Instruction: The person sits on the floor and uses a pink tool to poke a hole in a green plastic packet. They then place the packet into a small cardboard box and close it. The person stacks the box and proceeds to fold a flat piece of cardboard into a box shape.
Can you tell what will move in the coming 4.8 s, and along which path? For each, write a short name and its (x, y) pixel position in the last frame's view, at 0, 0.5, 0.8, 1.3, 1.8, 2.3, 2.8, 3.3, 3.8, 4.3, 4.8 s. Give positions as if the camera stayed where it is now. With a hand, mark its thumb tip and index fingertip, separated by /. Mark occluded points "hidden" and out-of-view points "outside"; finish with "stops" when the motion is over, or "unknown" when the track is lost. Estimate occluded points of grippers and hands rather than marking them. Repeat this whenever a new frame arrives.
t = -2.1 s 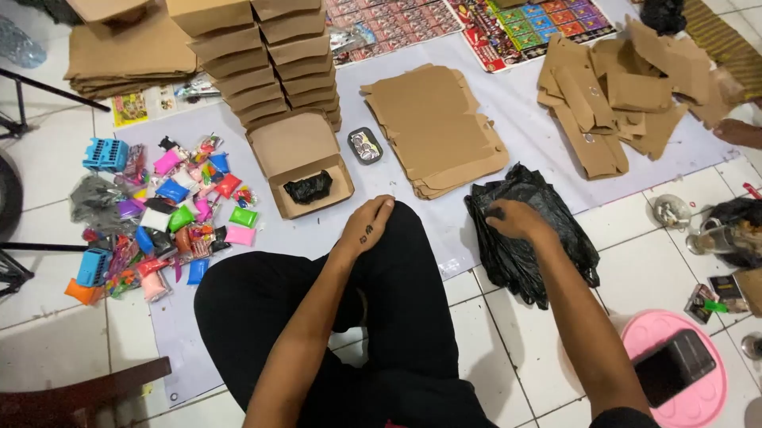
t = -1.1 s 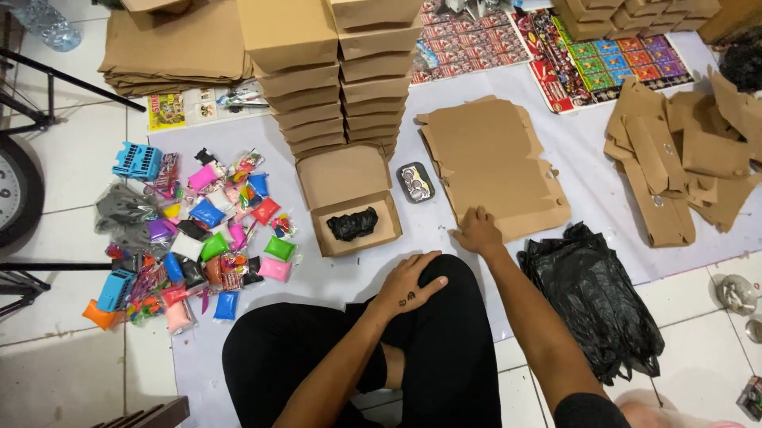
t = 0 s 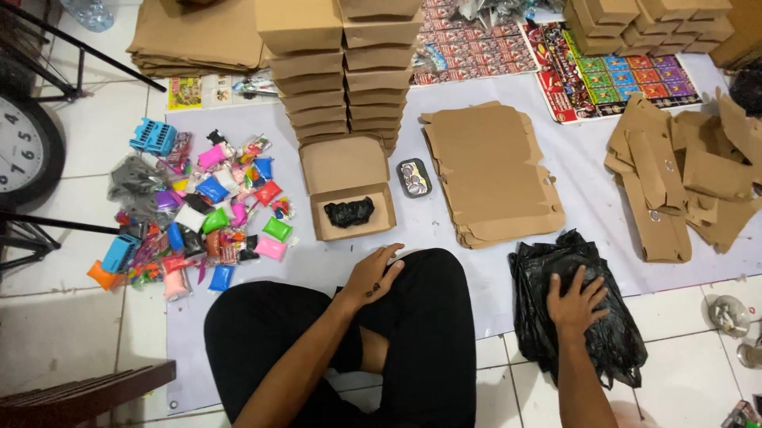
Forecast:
green plastic packet: (277, 228) (277, 228) (277, 228) (277, 228) (300, 233) (323, 239) (370, 258) (378, 254) (381, 255) (391, 247) (386, 254)
left hand: (401, 260)/(402, 244) (386, 261)/(388, 238) (249, 195)/(243, 182) (276, 242)/(277, 240) (282, 235)/(277, 226) (329, 247)/(324, 243) (373, 268)/(377, 253) (374, 257)/(371, 254) (362, 258)/(361, 245) (261, 214)/(259, 209) (254, 209)/(258, 208)
right hand: (556, 273)/(583, 269) (558, 273)/(589, 267) (563, 264)/(592, 251) (394, 254)/(403, 250) (389, 256)/(397, 255) (383, 255)/(384, 254) (370, 259)/(371, 264) (380, 250)/(378, 253) (383, 254)/(383, 255) (397, 244)/(394, 242) (386, 254)/(385, 248)

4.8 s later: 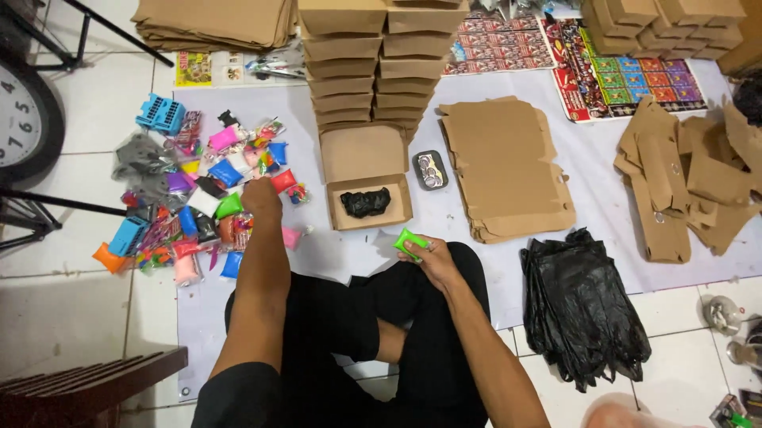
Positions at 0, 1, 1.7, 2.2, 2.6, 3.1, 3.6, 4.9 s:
green plastic packet: (411, 244) (433, 265) (540, 287) (627, 319) (642, 323) (657, 326) (643, 315) (515, 281)
thin pink stick tool: hidden hidden hidden (603, 313) (644, 311) (678, 351) (652, 350) (478, 328)
left hand: (262, 191)/(266, 190) (365, 222)/(386, 222) (513, 303)/(518, 318) (622, 322)/(590, 346) (649, 318)/(644, 341) (702, 357)/(709, 365) (680, 349)/(685, 352) (506, 304)/(511, 300)
right hand: (407, 244)/(404, 238) (432, 261)/(428, 244) (545, 278)/(524, 266) (641, 312)/(617, 296) (644, 325)/(650, 304) (660, 331)/(663, 307) (662, 325)/(651, 293) (528, 294)/(509, 265)

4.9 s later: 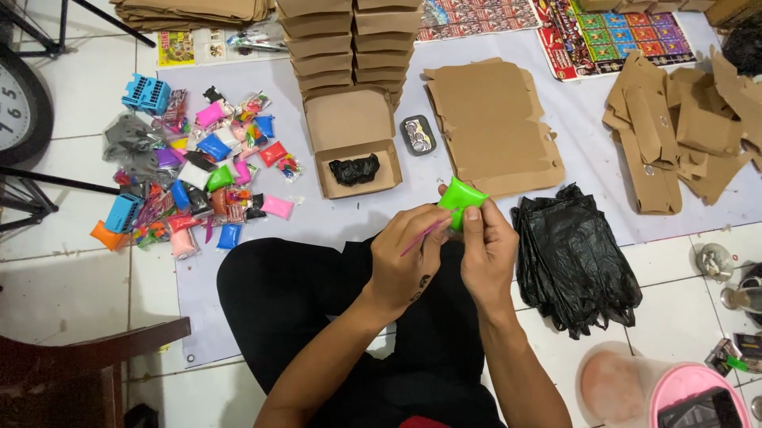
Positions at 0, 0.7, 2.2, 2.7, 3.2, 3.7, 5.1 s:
thin pink stick tool: (420, 239) (418, 242) (425, 251) (436, 249) (423, 254) (424, 254) (407, 264)
left hand: (446, 215)/(449, 208) (451, 217)/(451, 213) (457, 218)/(460, 216) (462, 217)/(463, 213) (454, 223)/(456, 222) (456, 223)/(456, 223) (437, 225)/(440, 223)
right hand: (469, 207)/(453, 185) (475, 207)/(461, 185) (483, 213)/(468, 185) (473, 221)/(462, 196) (470, 208)/(462, 192) (458, 213)/(453, 198) (449, 212)/(441, 202)

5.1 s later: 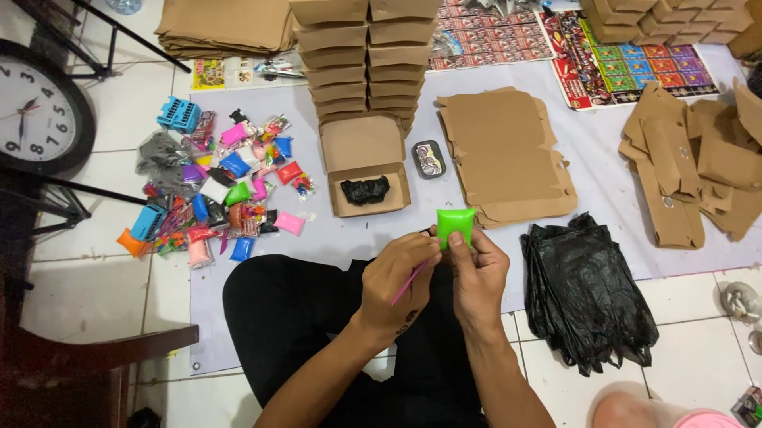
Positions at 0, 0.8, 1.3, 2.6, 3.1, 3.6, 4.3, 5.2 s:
green plastic packet: (455, 226) (432, 247) (430, 250) (418, 305) (436, 329) (420, 337) (420, 328) (391, 274)
thin pink stick tool: (408, 282) (409, 238) (411, 245) (379, 296) (397, 325) (385, 339) (399, 324) (365, 272)
left hand: (438, 246)/(441, 243) (397, 247)/(417, 260) (427, 258)/(416, 241) (413, 301)/(421, 299) (434, 326)/(438, 327) (408, 344)/(418, 335) (424, 327)/(422, 321) (383, 273)/(387, 272)
right hand: (454, 234)/(446, 224) (439, 234)/(427, 222) (423, 246)/(421, 230) (418, 319)/(412, 305) (440, 341)/(434, 331) (410, 351)/(404, 340) (419, 334)/(413, 330) (387, 299)/(382, 289)

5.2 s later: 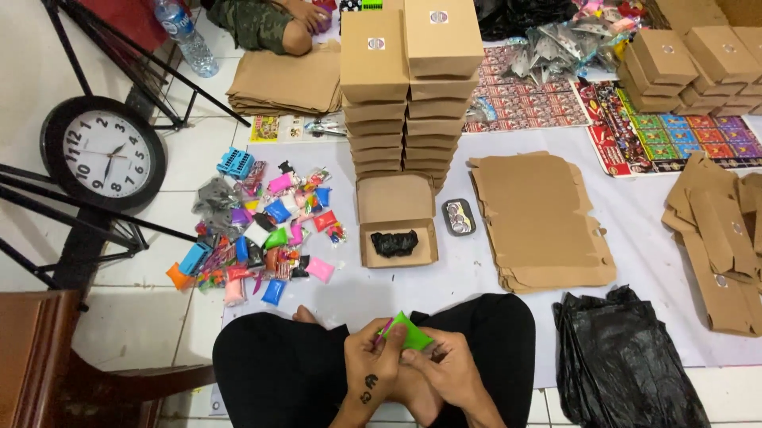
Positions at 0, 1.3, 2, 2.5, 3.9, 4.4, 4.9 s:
green plastic packet: (410, 333) (406, 340) (395, 336) (401, 324) (467, 302) (464, 302) (473, 299)
thin pink stick tool: (385, 329) (381, 327) (373, 326) (367, 330) (409, 311) (396, 319) (406, 346)
left hand: (402, 332)/(406, 330) (400, 321)/(412, 327) (394, 325)/(405, 332) (391, 334)/(394, 313) (406, 325)/(421, 327) (407, 350)/(417, 354) (446, 337)/(447, 333)
right hand: (405, 357)/(400, 347) (403, 340)/(406, 353) (397, 347)/(396, 345) (402, 338)/(398, 336) (465, 314)/(461, 301) (471, 307)/(457, 298) (470, 306)/(459, 296)

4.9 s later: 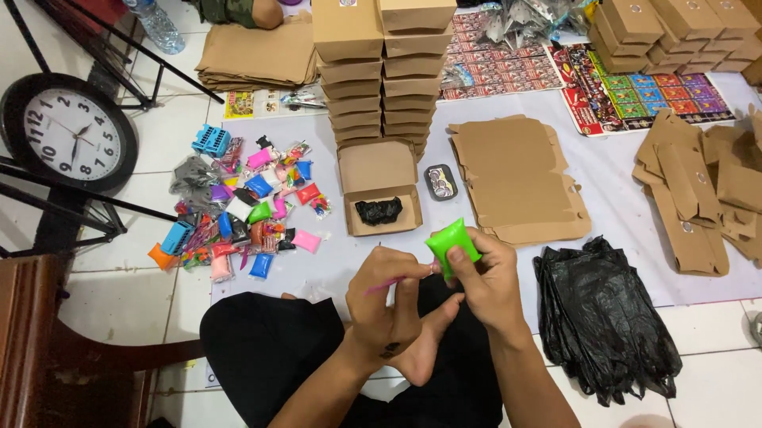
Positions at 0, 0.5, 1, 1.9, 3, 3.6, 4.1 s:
green plastic packet: (452, 246) (449, 249) (435, 247) (446, 236) (433, 235) (438, 245) (416, 221)
thin pink stick tool: (387, 283) (388, 287) (384, 295) (368, 300) (380, 307) (391, 306) (351, 247)
left hand: (425, 274)/(425, 267) (422, 258)/(431, 250) (415, 254)/(425, 247) (420, 266)/(414, 253) (430, 258)/(420, 247) (426, 262)/(428, 260) (400, 220)/(387, 217)
right hand: (449, 252)/(439, 245) (440, 246)/(436, 241) (428, 252)/(424, 232) (435, 247)/(430, 223) (431, 245)/(418, 228) (439, 254)/(423, 228) (432, 204)/(405, 207)

